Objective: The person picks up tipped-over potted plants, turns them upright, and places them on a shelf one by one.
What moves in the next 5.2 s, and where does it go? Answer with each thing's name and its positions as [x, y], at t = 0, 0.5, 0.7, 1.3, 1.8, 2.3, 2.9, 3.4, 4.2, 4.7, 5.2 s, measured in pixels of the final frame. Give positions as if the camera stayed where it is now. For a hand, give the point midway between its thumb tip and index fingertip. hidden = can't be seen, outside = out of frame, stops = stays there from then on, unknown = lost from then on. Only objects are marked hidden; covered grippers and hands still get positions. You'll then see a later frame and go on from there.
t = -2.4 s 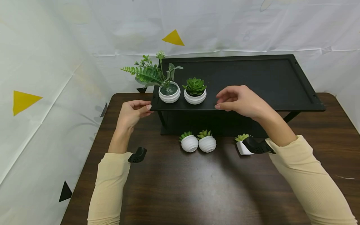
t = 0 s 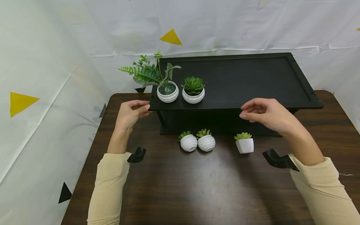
right hand: [240, 113] [246, 122] [249, 125] [253, 134] [251, 139] [246, 140] [244, 140] [244, 141] [244, 141] [246, 141] [249, 143]

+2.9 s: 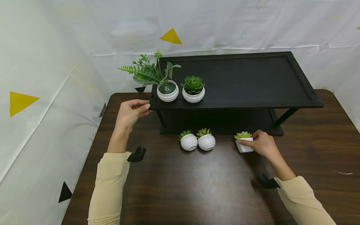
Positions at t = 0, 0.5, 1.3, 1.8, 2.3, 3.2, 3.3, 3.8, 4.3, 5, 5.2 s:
yellow-green succulent in square white pot: [244, 142] [244, 142] [243, 143] [244, 142] [246, 143] [249, 145] [249, 145] [250, 144] [252, 145] [258, 142] [258, 139]
right hand: [244, 139] [244, 141] [244, 140] [246, 140] [249, 142] [250, 145] [250, 145] [251, 144] [253, 146] [259, 143] [260, 140]

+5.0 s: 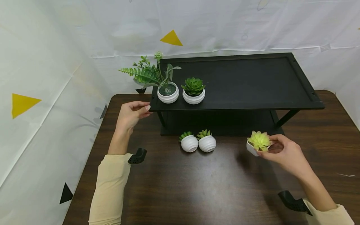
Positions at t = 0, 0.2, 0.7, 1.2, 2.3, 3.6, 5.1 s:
yellow-green succulent in square white pot: [258, 144] [259, 141] [259, 131] [253, 121] [248, 101] [229, 89] [220, 89]
right hand: [260, 144] [261, 142] [261, 132] [257, 124] [251, 103] [232, 90] [225, 89]

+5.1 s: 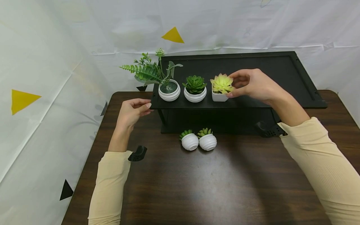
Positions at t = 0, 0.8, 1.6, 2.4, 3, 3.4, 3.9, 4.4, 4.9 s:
right hand: [226, 88] [228, 89] [237, 94] [241, 99] [242, 106] [239, 113] [232, 125] [223, 133] [217, 138]

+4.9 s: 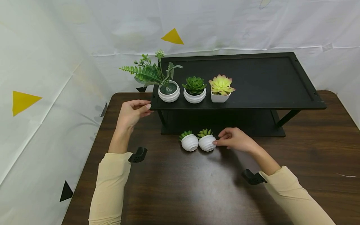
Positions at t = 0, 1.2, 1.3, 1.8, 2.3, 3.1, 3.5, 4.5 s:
reddish succulent in round white pot: [207, 141] [207, 141] [206, 141] [206, 141] [207, 141] [208, 143] [209, 143] [212, 146]
right hand: [217, 139] [210, 138] [210, 138] [210, 138] [209, 141] [211, 142] [212, 143] [214, 147]

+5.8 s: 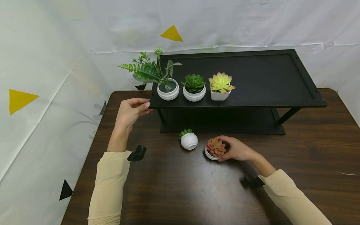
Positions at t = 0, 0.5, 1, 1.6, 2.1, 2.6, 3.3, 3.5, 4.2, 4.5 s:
reddish succulent in round white pot: [215, 149] [215, 149] [216, 149] [222, 150] [229, 148] [233, 142] [237, 135] [240, 131] [245, 122] [247, 118]
right hand: [214, 148] [215, 148] [217, 148] [222, 149] [229, 148] [232, 144] [236, 137] [238, 134] [242, 125] [245, 121]

